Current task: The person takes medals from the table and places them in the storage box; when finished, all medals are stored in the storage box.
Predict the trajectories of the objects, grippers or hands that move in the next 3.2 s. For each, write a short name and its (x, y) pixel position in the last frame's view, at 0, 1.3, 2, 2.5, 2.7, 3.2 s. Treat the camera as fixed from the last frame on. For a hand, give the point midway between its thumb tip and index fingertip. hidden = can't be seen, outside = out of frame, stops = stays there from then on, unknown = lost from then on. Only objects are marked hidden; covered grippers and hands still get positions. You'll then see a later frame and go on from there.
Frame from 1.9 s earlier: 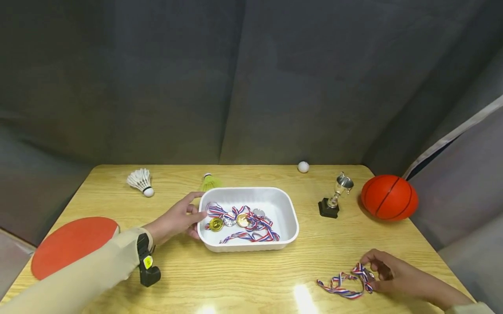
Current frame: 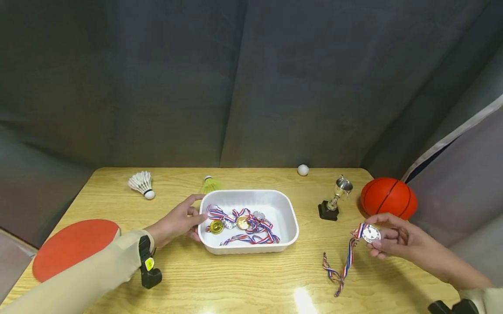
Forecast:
silver medal with striped ribbon: (371, 234) (278, 185) (274, 210) (275, 216) (275, 220) (274, 221)
right hand: (376, 232) (285, 186) (281, 206) (280, 213) stops

